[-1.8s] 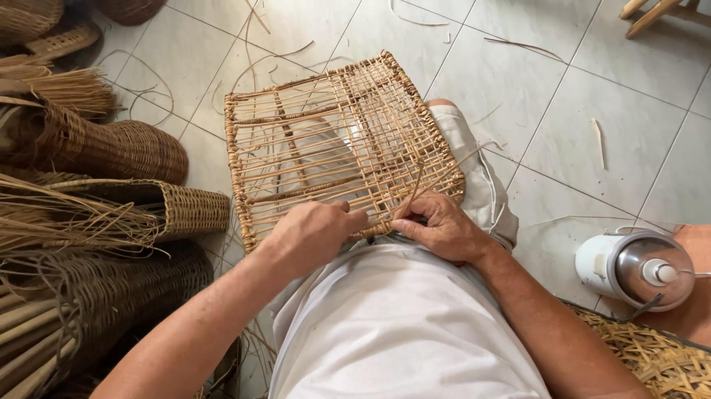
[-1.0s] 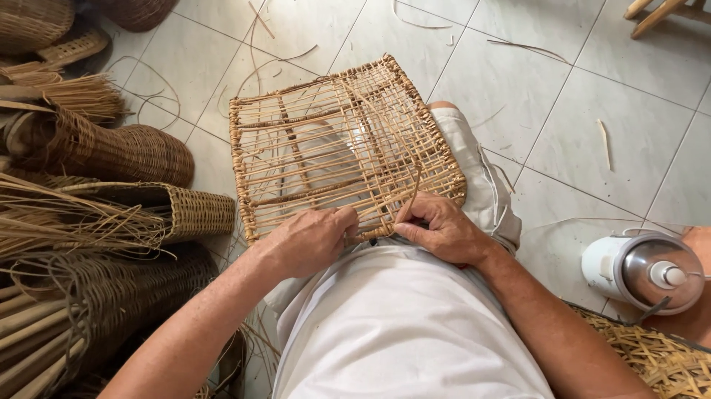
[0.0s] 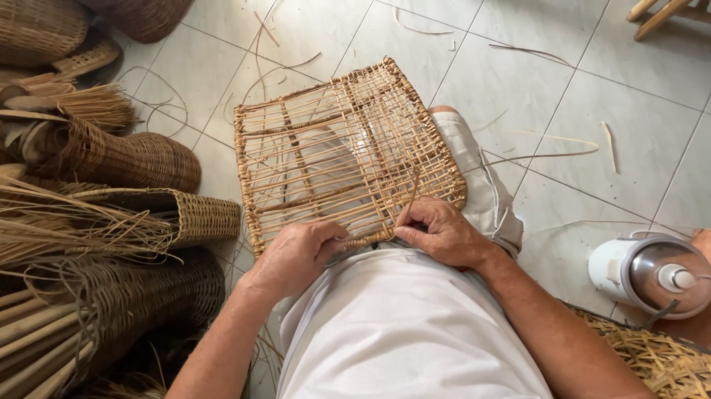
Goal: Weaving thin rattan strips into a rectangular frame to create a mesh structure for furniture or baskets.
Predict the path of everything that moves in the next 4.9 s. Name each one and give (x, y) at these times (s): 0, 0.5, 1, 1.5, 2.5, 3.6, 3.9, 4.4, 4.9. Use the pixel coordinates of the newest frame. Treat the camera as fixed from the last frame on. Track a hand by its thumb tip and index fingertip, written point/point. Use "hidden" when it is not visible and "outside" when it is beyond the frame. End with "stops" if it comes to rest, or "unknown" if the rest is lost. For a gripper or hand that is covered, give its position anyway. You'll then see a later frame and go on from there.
long thin rattan strip: (522, 157) (518, 156) (508, 159) (530, 147) (522, 158) (531, 132) (532, 138) stops
left hand: (341, 247)/(344, 242) (349, 254)/(349, 258) (348, 249)/(349, 238) (340, 238)/(340, 234) (332, 225)/(337, 227) (311, 225)/(310, 229) (327, 232)/(321, 235) (334, 233)/(328, 234) (332, 234)/(332, 225)

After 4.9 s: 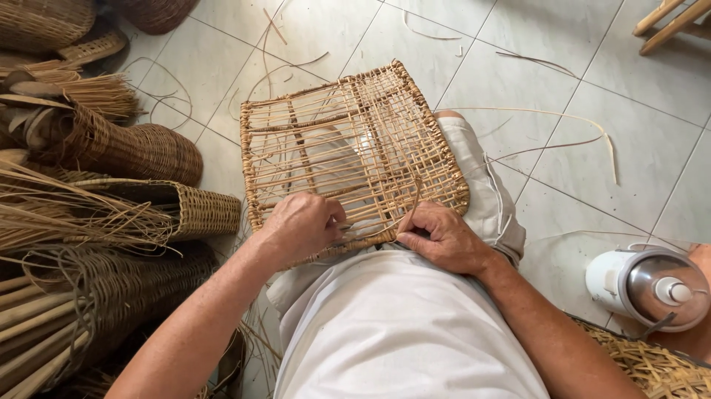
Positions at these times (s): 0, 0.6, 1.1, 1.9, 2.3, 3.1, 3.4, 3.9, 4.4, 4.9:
left hand: (336, 234)/(337, 225) (335, 225)/(328, 222) (332, 226)/(333, 219) (325, 233)/(332, 221) (326, 226)/(327, 217) (302, 198)/(317, 196) (303, 219)/(305, 217) (318, 226)/(308, 231) (324, 232)/(315, 235) (316, 227)/(317, 230)

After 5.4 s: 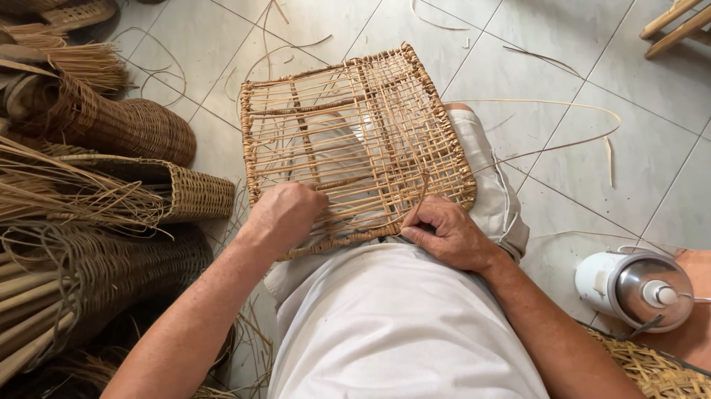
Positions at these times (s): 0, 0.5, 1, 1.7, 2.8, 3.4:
long thin rattan strip: (550, 150) (549, 150) (552, 148) (553, 151) (510, 156) (498, 167)
left hand: (310, 205)/(314, 213) (317, 212)/(314, 214) (321, 211)/(318, 217) (317, 205)/(315, 204) (256, 146)/(272, 143) (257, 149)/(259, 152)

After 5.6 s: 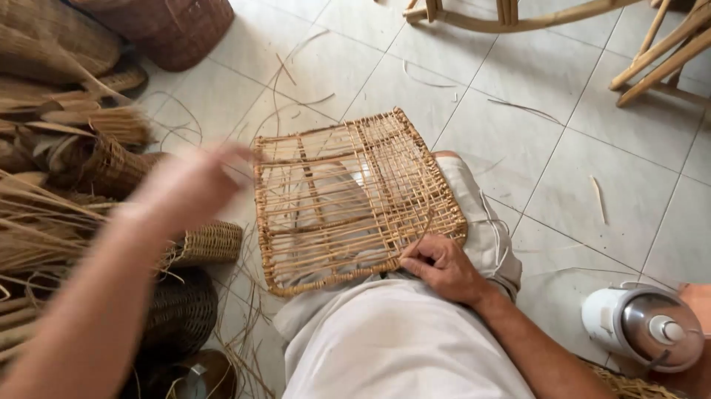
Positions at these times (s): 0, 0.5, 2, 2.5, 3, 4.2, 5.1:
long thin rattan strip: (250, 181) (253, 186) (344, 228) (364, 229) (360, 248) (299, 216) (202, 151)
left hand: (230, 176)/(243, 156) (236, 163)/(239, 157) (308, 244)/(294, 252) (321, 225)/(313, 224) (346, 252)/(360, 245) (253, 207)/(260, 221) (245, 215)/(229, 174)

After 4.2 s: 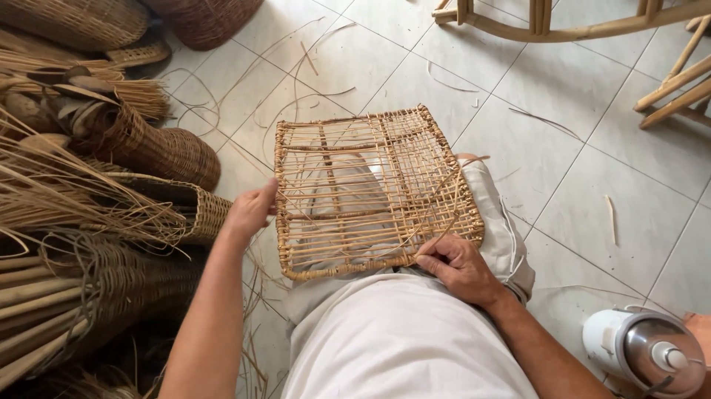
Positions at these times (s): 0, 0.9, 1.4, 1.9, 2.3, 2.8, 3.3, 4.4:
long thin rattan strip: (317, 196) (232, 119) (253, 152) (305, 203) (297, 156) (308, 199) (260, 137) (307, 150)
left hand: (273, 183)/(277, 198) (267, 187)/(255, 146) (232, 124)/(244, 131) (296, 166)/(303, 162) (313, 193)/(318, 197) (305, 185)/(313, 190) (282, 164)/(290, 172) (329, 212)/(319, 203)
right hand: (419, 261)/(417, 265) (421, 261)/(420, 263) (420, 262)/(422, 264) (409, 253)/(410, 256) (403, 254)/(400, 256) (400, 247)/(399, 253) (395, 267)/(399, 257) (389, 274)/(400, 259)

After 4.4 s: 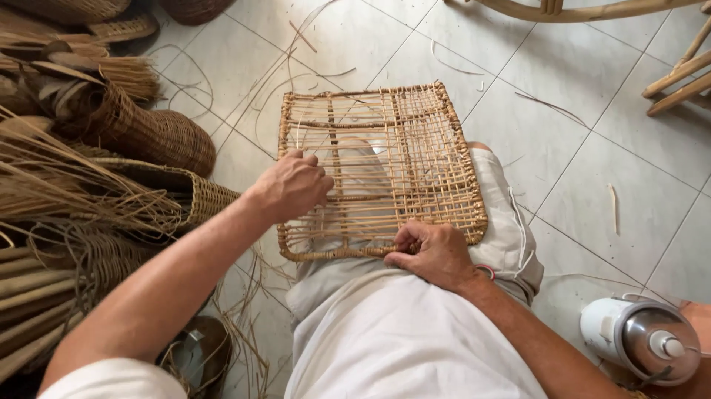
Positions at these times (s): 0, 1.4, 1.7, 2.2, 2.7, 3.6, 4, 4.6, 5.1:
long thin rattan strip: (300, 139) (310, 156) (309, 154) (319, 156) (326, 170) (353, 121) (330, 92) (344, 111) (347, 120)
left hand: (324, 201)/(313, 193) (311, 253)/(302, 256) (323, 261)/(312, 258) (327, 246)/(321, 238) (323, 222)/(311, 224) (361, 167)/(355, 168) (341, 140)/(336, 141) (347, 226)/(341, 218) (328, 211)/(328, 211)
right hand: (387, 263)/(397, 248) (387, 263)/(397, 247) (386, 265)/(397, 248) (389, 264)/(398, 248) (388, 263)/(397, 247) (387, 264)/(399, 249) (397, 263)/(400, 256) (409, 257)/(404, 253) (412, 258)/(406, 252)

